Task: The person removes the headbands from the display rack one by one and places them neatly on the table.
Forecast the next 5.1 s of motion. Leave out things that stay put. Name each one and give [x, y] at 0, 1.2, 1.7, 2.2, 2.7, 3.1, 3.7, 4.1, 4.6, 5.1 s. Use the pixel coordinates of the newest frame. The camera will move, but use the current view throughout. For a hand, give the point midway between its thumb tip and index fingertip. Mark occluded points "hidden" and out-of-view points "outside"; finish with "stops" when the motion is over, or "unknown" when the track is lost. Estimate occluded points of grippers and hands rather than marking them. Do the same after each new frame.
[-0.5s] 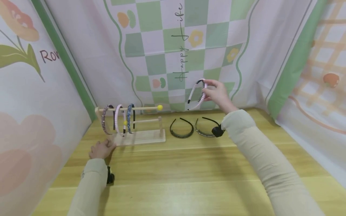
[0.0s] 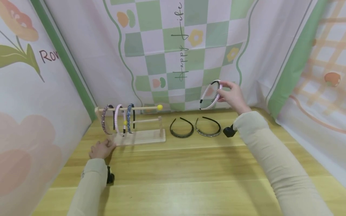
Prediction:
pale pink toothed headband: [211, 95] [232, 110] [236, 117] [236, 123] [235, 126] [233, 126] stops
right hand: [225, 86] [247, 104] [252, 115] [250, 126] [245, 134] [244, 133] [238, 112] [227, 101] [206, 92] [188, 88]

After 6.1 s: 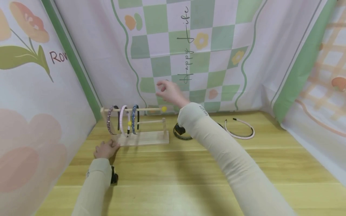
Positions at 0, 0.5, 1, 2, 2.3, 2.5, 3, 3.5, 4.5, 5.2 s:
blue beaded headband: [135, 119] [135, 119] [135, 119] [134, 120] [136, 120] [137, 119] [141, 111] [150, 103] [171, 106] [182, 114]
right hand: [163, 89] [151, 95] [144, 102] [137, 111] [138, 111] [139, 109] [147, 101] [158, 94] [182, 98] [193, 107]

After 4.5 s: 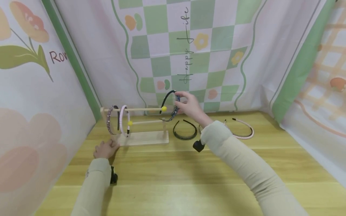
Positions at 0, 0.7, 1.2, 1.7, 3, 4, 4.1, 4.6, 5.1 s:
blue beaded headband: [171, 106] [182, 114] [185, 126] [189, 137] [193, 156] [191, 157] stops
right hand: [182, 98] [193, 107] [197, 120] [200, 132] [210, 161] [200, 167] [199, 167] [196, 159] [189, 137]

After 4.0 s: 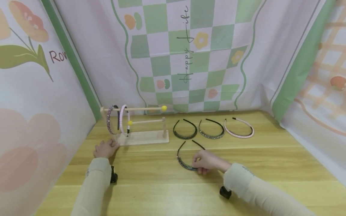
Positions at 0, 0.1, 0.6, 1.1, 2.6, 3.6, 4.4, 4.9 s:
lilac-pink headband with black tips: [124, 120] [124, 120] [124, 120] [124, 120] [124, 120] [124, 121] [127, 117] [127, 107]
right hand: [200, 166] [199, 166] [196, 158] [189, 137] [139, 106] [125, 116] [128, 113] [132, 105]

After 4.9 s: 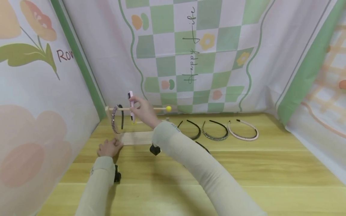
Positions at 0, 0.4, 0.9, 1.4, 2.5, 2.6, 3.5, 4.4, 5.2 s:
lilac-pink headband with black tips: [131, 106] [136, 102] [144, 101] [157, 99] [186, 99] [189, 99] [215, 113] [227, 132] [237, 140]
right hand: [136, 105] [141, 101] [150, 98] [164, 97] [196, 97] [199, 97] [226, 111] [238, 130] [249, 142]

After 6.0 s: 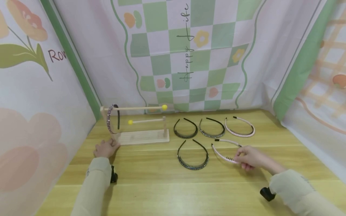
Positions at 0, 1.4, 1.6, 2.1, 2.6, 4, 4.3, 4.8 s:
right hand: [241, 160] [227, 161] [226, 158] [215, 137] [197, 110] [133, 102] [123, 108] [116, 116]

